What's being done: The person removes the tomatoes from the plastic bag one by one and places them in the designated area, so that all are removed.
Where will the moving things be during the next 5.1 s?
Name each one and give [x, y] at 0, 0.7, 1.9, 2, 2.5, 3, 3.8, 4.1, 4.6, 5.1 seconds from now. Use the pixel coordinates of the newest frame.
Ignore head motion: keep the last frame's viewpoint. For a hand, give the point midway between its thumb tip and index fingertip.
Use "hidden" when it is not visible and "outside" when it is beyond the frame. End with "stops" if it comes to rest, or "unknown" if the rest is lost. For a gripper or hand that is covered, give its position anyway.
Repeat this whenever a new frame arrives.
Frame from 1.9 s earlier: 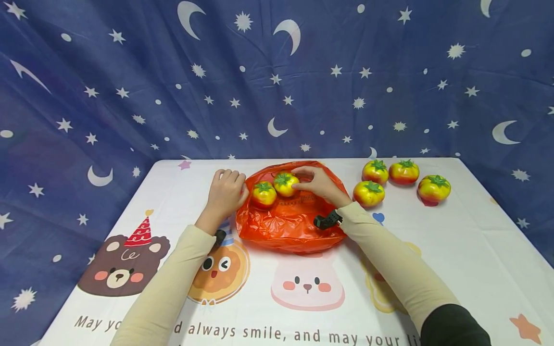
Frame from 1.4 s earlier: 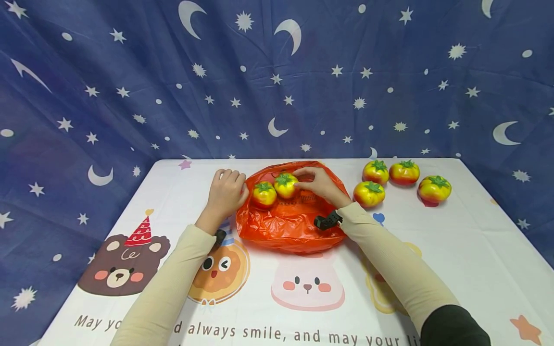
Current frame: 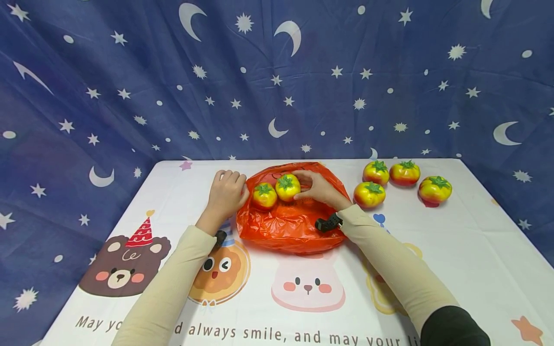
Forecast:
yellow-red tomato with green top: [287, 187] [290, 188] [295, 187] [296, 187] [302, 186] [315, 186] [348, 181] [362, 180] [381, 177] [400, 180]
right hand: [292, 186] [292, 187] [299, 186] [300, 185] [306, 185] [320, 185] [354, 180] [368, 179] [388, 177] [407, 179]

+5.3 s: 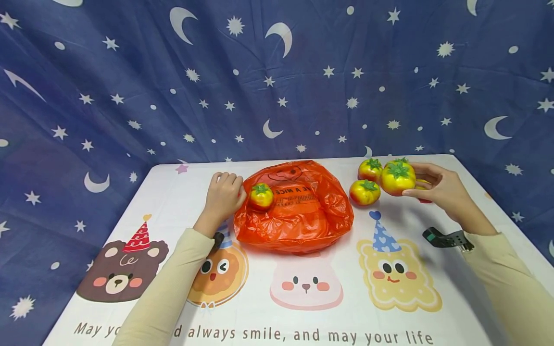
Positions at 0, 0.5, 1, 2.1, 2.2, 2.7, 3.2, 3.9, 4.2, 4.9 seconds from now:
yellow-red tomato with green top: [398, 178] [403, 185] [404, 191] [397, 197] stops
right hand: [404, 177] [411, 184] [412, 190] [403, 194] [402, 195] [404, 196] [405, 196] [409, 197] [415, 194] [421, 184]

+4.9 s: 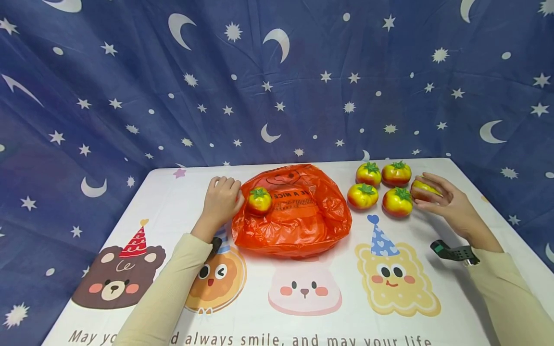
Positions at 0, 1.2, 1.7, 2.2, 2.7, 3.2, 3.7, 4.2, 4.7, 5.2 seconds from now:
right hand: [418, 187] [367, 172] [333, 170] [306, 171] [284, 181] [269, 191] [263, 193] [260, 195] stops

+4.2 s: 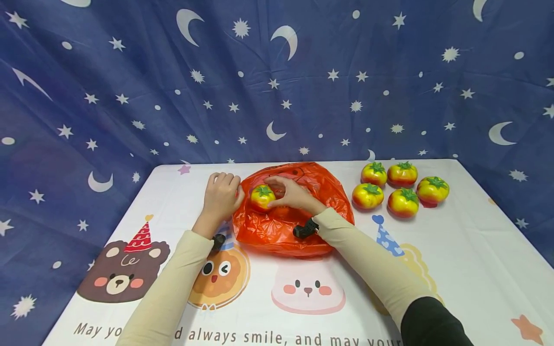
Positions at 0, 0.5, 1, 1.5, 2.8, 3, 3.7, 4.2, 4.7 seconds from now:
yellow-red tomato with green top: [263, 198] [263, 198] [263, 198] [267, 196] [291, 184] [293, 184] [308, 184] [323, 180] [338, 177]
right hand: [264, 193] [265, 194] [267, 196] [269, 194] [295, 183] [298, 184] [312, 184] [327, 179] [343, 176]

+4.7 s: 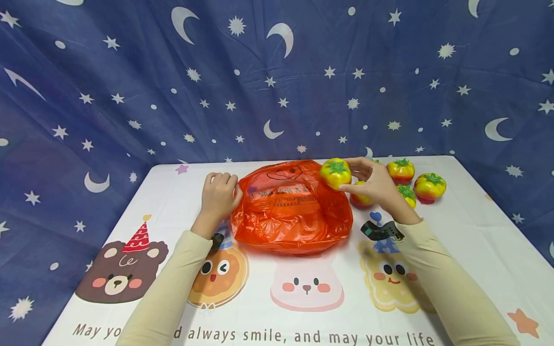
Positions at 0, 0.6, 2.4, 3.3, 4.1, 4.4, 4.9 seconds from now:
yellow-red tomato with green top: [335, 175] [361, 176] [439, 198] [438, 212] stops
right hand: [340, 174] [366, 174] [446, 197] [444, 208] stops

